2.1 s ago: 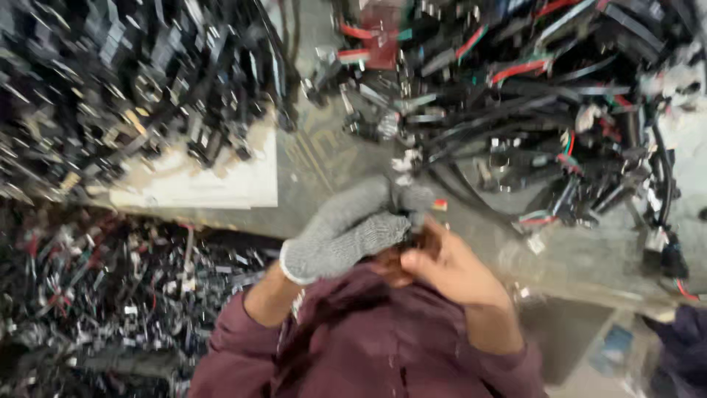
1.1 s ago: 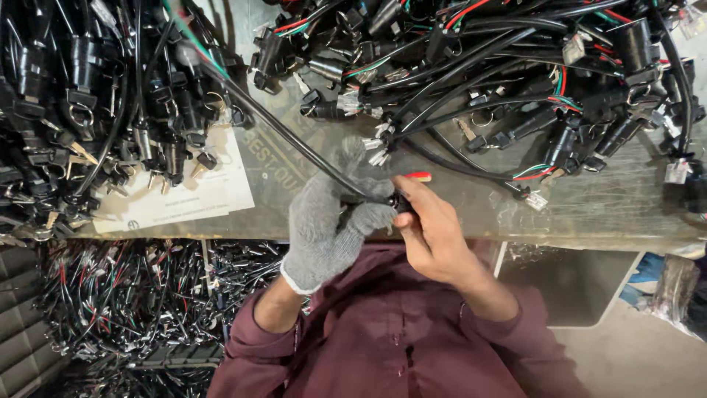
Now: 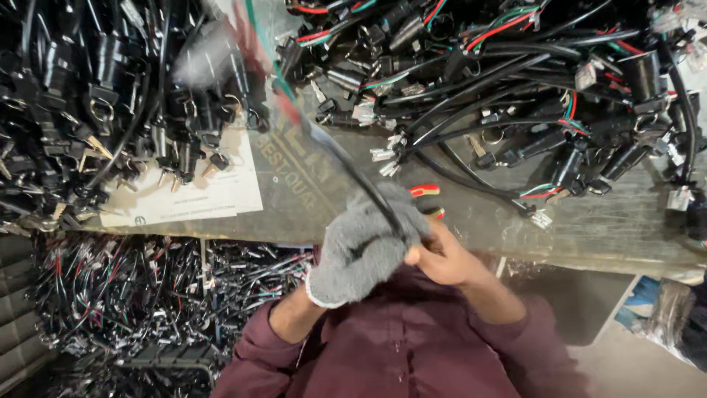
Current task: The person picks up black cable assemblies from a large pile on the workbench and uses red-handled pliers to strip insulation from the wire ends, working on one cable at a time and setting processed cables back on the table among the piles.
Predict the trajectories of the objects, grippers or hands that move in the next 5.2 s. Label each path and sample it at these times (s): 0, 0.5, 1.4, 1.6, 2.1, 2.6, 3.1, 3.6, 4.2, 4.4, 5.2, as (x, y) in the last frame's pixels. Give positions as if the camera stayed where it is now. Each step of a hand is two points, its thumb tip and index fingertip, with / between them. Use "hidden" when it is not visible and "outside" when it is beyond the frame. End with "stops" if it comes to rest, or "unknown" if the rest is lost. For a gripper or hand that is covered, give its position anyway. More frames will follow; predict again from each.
red and yellow handled pliers: (422, 195) (385, 208) (412, 218) (414, 217) (417, 239) (414, 235) (403, 210) (435, 188) stops
black key switch cable assembly: (359, 179) (320, 150) (418, 177) (415, 178) (439, 187) (442, 184) (315, 221) hidden hidden hidden hidden
black key switch cable assembly: hidden hidden hidden hidden hidden hidden hidden hidden (453, 186) (404, 205) (357, 253)
left hand: (409, 251)/(412, 239) (334, 210)/(335, 188) (375, 255)/(364, 183) (390, 264)/(366, 194) (377, 249)/(365, 211) (388, 258)/(385, 196) (342, 233)/(315, 200) (371, 178)/(338, 114) (388, 270)/(407, 257) (351, 276)/(370, 252) (364, 208)/(360, 191)
right hand: (403, 253)/(387, 216) (376, 231)/(391, 184) (398, 212)/(410, 193) (397, 222)/(407, 199) (407, 240)/(424, 221) (391, 235)/(412, 220) (389, 227)/(406, 187) (560, 32)/(542, 18) (508, 138)/(541, 75) (583, 9)/outside (400, 282)/(407, 269)

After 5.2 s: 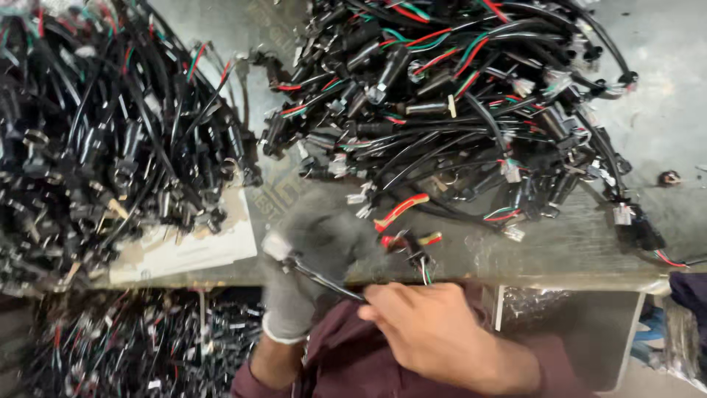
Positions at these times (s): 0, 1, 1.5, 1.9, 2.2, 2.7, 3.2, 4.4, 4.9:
red and yellow handled pliers: (395, 224) (395, 224) (395, 224) (395, 224) (395, 224) (395, 224) (395, 224) (399, 243) (399, 253)
black key switch cable assembly: (342, 291) (425, 219) (330, 232) (310, 224) (334, 201) (319, 241) (360, 197) (409, 210) (398, 212)
left hand: (347, 249)/(342, 234) (394, 262)/(402, 251) (373, 242)/(368, 217) (379, 257)/(360, 225) (379, 258)/(375, 231) (387, 299)/(390, 273) (377, 265)/(386, 237) (368, 295)/(359, 239) (377, 281)/(354, 234)
right hand: (382, 314)/(387, 300) (589, 251)/(541, 210) (391, 260)/(394, 220) (403, 261)/(391, 232) (402, 253)/(394, 236) (390, 279)/(366, 247) (397, 250)/(405, 226) (389, 241)/(393, 225) (395, 268)/(399, 240)

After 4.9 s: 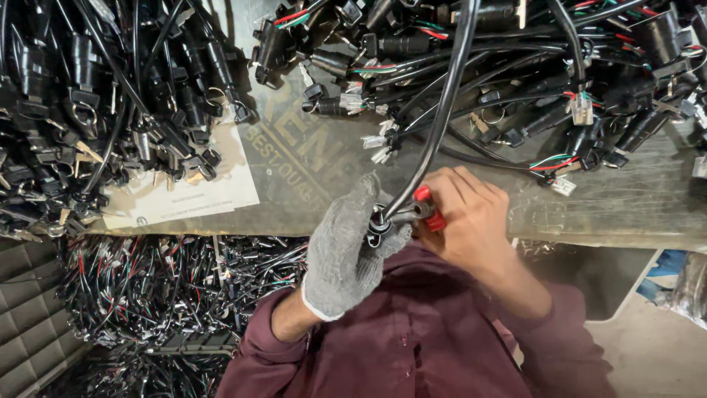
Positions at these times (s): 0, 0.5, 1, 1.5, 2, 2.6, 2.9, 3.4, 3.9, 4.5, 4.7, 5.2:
red and yellow handled pliers: (425, 209) (433, 216) (427, 217) (433, 220) (423, 172) (435, 172) stops
black key switch cable assembly: (428, 158) (449, 168) (457, 162) (478, 211) (128, 148) hidden hidden hidden hidden hidden hidden hidden
black key switch cable assembly: hidden hidden hidden hidden hidden (460, 152) (472, 204) (380, 223) (524, 293) (401, 191) (312, 183) (326, 194)
left hand: (397, 237)/(372, 186) (402, 238)/(382, 192) (385, 228)/(388, 190) (400, 279)/(411, 203) (180, 170)/(126, 135) (402, 221)/(416, 177) (406, 246)/(413, 219) (280, 177)/(341, 162) (506, 321)/(524, 298) (381, 197)/(396, 165) (382, 191)/(380, 164) (405, 216)/(385, 166)
right hand: (416, 219)/(424, 189) (408, 201)/(436, 195) (411, 229)/(433, 203) (395, 220)/(413, 204) (417, 160)/(429, 116) (490, 130)/(506, 130) (533, 192)/(483, 191) (405, 233)/(406, 218) (636, 318)/(594, 286) (415, 202)/(399, 172) (412, 209)/(425, 171) (426, 208)/(413, 178)

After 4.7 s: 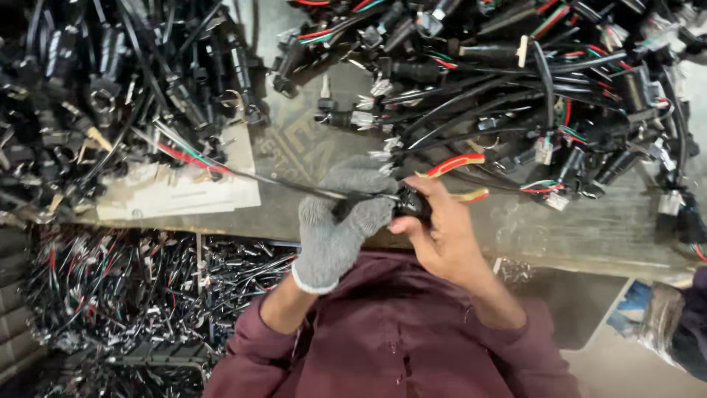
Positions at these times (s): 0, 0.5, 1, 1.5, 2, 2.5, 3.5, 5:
red and yellow handled pliers: (447, 177) (447, 177) (447, 177) (447, 177) (447, 177) (426, 191) (403, 217) (394, 199)
black key switch cable assembly: (315, 192) (328, 203) (349, 163) (356, 218) (433, 136) (439, 156) (410, 169) (203, 140)
left hand: (383, 204)/(382, 180) (403, 230)/(387, 182) (399, 220)/(386, 192) (409, 278)/(418, 248) (427, 232)/(433, 188) (370, 222)/(382, 206) (377, 259)/(356, 198) (232, 165)/(194, 115)
right hand: (406, 226)/(421, 191) (419, 226)/(410, 197) (410, 215)/(396, 214) (423, 261)/(376, 219) (441, 213)/(443, 202) (413, 200)/(441, 172) (383, 217)/(397, 193) (367, 234)/(393, 182)

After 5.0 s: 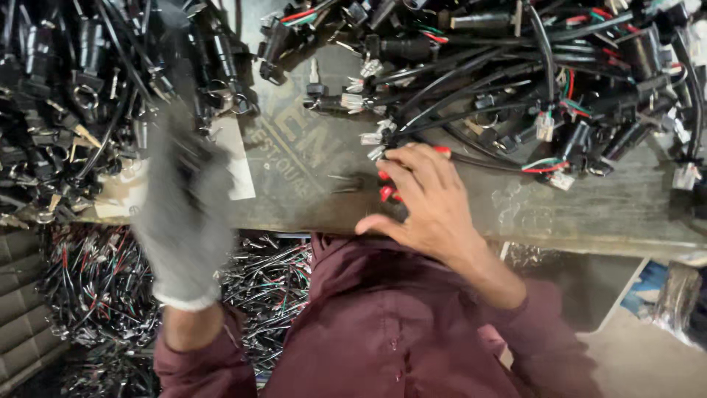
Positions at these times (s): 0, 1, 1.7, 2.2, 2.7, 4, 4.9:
red and yellow handled pliers: (387, 182) (398, 170) stops
black key switch cable assembly: hidden (569, 219) (424, 257) (458, 255) (482, 223) (308, 188) (315, 231)
left hand: (214, 153)/(171, 102) (510, 276)/(528, 200) (405, 226)/(413, 195) (418, 259)/(437, 250) (414, 241)/(429, 219) (380, 220)/(375, 184) (395, 245)/(404, 202)
right hand: (362, 220)/(386, 166) outside (403, 310)/(393, 289) (494, 256)/(482, 197) (691, 248)/(670, 207) (400, 220)/(398, 189) (397, 229)/(380, 213)

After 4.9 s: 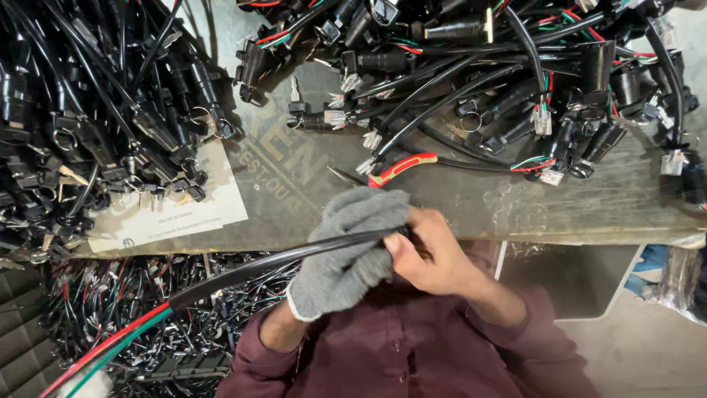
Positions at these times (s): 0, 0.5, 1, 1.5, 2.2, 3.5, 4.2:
red and yellow handled pliers: (387, 176) (387, 176) (376, 191) (450, 197) (402, 210) (390, 198) (379, 220)
black key switch cable assembly: (309, 250) (316, 210) (309, 145) (387, 159) (402, 161) (198, 184) (125, 102)
left hand: (389, 258)/(395, 214) (379, 251)/(386, 232) (329, 224)/(317, 198) (352, 242)/(370, 199) (378, 267)/(351, 198) (229, 197)/(221, 160) (340, 126)/(321, 93)
right hand: (391, 239)/(374, 224) (385, 245)/(382, 204) (369, 217)/(393, 160) (409, 216)/(411, 197) (400, 218)/(394, 186) (367, 233)/(384, 175) (429, 167)/(438, 152)

